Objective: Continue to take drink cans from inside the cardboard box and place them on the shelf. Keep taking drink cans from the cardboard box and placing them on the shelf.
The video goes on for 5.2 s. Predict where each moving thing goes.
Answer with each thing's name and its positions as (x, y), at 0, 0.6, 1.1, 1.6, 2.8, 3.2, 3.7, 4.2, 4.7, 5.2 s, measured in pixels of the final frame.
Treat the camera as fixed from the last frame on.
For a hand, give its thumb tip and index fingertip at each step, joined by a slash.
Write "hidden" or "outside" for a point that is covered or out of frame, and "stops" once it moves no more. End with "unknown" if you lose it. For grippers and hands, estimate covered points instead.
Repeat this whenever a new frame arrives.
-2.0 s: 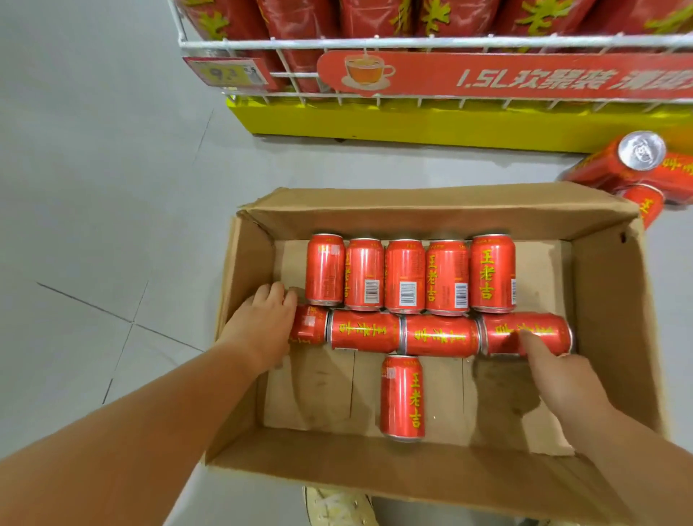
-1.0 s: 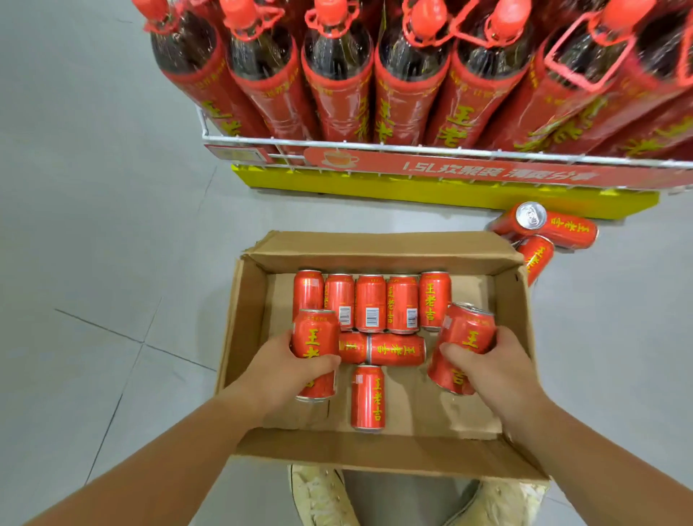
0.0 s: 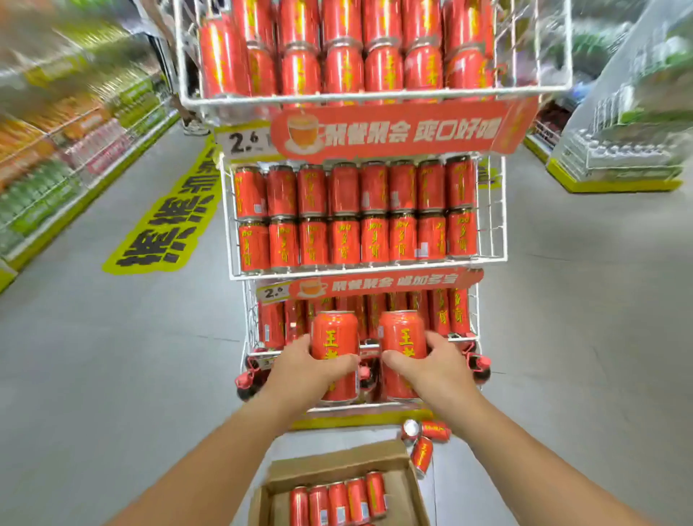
red drink can: (336, 354) (294, 91) (267, 3) (280, 61) (274, 60) stops
red drink can: (403, 354) (421, 72) outside (338, 49) (322, 64) stops
left hand: (359, 363)/(345, 354) (335, 64)/(308, 71) outside (307, 50)/(279, 42) (293, 39)/(253, 20) (303, 54)/(251, 34) (272, 174)/(233, 120) (286, 322)/(258, 271) (308, 474)/(284, 432) (314, 517)/(293, 492)
right hand: (383, 356)/(396, 350) (384, 65)/(406, 75) outside (316, 35)/(342, 34) (306, 48)/(336, 53) (309, 48)/(345, 4) (324, 148)/(358, 85) (347, 315)/(369, 258) (374, 453)/(382, 408) (374, 503)/(382, 469)

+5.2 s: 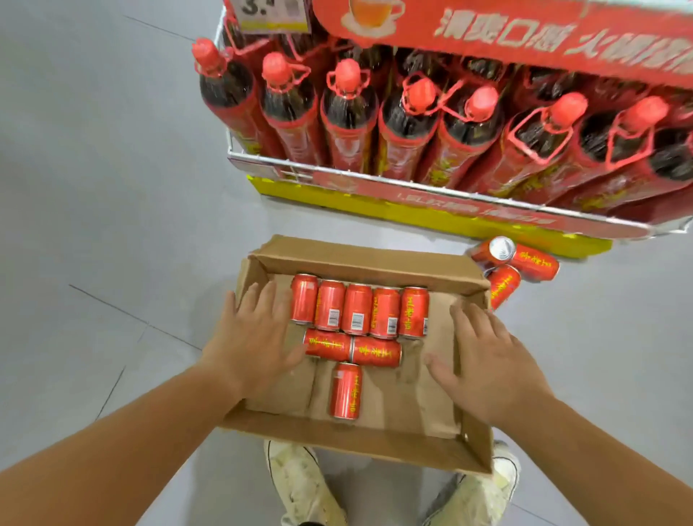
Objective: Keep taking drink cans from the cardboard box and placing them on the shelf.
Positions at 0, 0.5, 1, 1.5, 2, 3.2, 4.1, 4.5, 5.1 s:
red drink can: (303, 299) (303, 299) (291, 293) (310, 302) (370, 290) hidden hidden hidden hidden
red drink can: (414, 312) (414, 312) (412, 309) (411, 309) (460, 298) hidden hidden hidden hidden
left hand: (310, 338)/(284, 287) (313, 307)/(296, 279) (310, 303)/(280, 288) (327, 307)/(310, 296) (395, 296)/(377, 281) unknown
right hand: (428, 348)/(454, 300) (401, 328)/(426, 299) (400, 320)/(418, 317) (400, 318)/(417, 303) (442, 312)/(461, 293) unknown

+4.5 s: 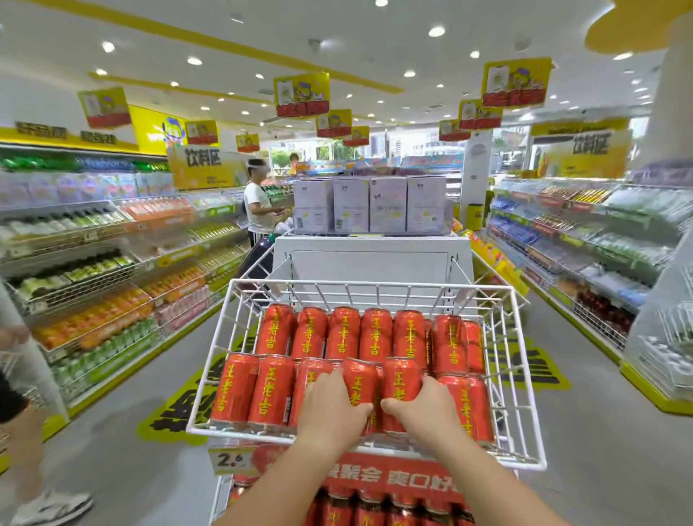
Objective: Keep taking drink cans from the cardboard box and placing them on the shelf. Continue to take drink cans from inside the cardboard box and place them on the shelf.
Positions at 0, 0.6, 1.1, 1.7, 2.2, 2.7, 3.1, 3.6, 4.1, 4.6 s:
left hand: (377, 400)/(353, 383) (369, 396)/(333, 358) (368, 410)/(339, 363) (319, 484)/(301, 402) outside outside outside outside outside outside
right hand: (382, 403)/(399, 394) (380, 402)/(399, 389) (384, 402)/(410, 385) (354, 469)/(385, 398) outside outside outside outside outside outside

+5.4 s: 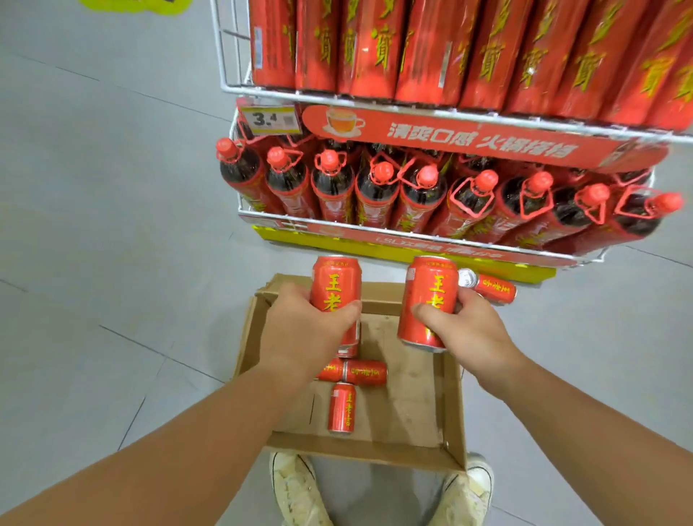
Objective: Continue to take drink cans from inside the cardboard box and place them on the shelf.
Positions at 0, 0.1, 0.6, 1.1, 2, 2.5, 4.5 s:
red drink can: (336, 298) (337, 280) hidden hidden hidden hidden hidden
red drink can: (429, 303) (454, 285) hidden hidden hidden hidden hidden
left hand: (360, 302)/(324, 303) (366, 285)/(315, 286) unknown
right hand: (413, 308)/(423, 302) (430, 293)/(441, 284) unknown

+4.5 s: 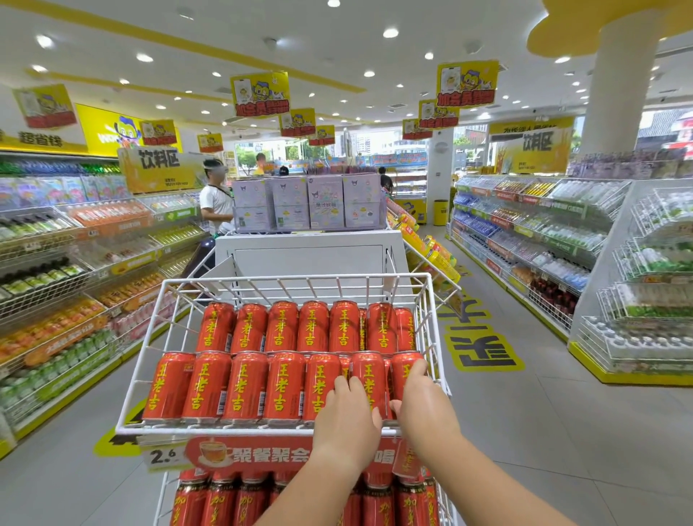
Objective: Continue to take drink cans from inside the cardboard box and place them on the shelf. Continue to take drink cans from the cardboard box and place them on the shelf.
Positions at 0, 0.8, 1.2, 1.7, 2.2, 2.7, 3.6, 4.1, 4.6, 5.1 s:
left hand: (378, 401)/(360, 382) (293, 516)/(283, 431) outside outside outside outside outside outside outside outside
right hand: (394, 392)/(424, 369) (307, 486)/(349, 422) outside outside outside outside outside outside outside outside

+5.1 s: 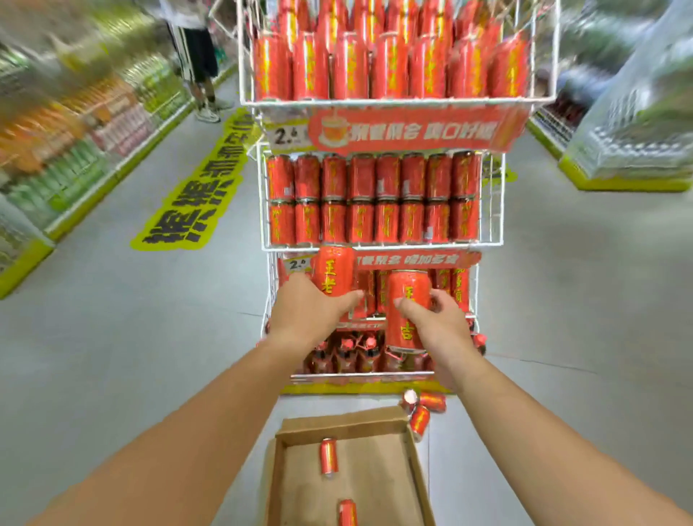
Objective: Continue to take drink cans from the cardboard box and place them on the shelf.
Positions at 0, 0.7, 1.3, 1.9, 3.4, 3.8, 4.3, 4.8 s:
red drink can: (335, 280) (295, 16) outside outside (272, 2) (272, 2) (272, 2) hidden
red drink can: (408, 310) (414, 33) outside outside (310, 2) (310, 2) (310, 2) hidden
left hand: (364, 288)/(331, 293) (335, 45)/(295, 69) outside outside/(262, 5) (295, 24)/outside (306, 47)/outside (291, 172)/(267, 147) (318, 321)/(302, 295)
right hand: (395, 299)/(409, 291) outside/(425, 10) outside outside outside (308, 33)/outside (312, 150)/(342, 110) (346, 318)/(370, 294)

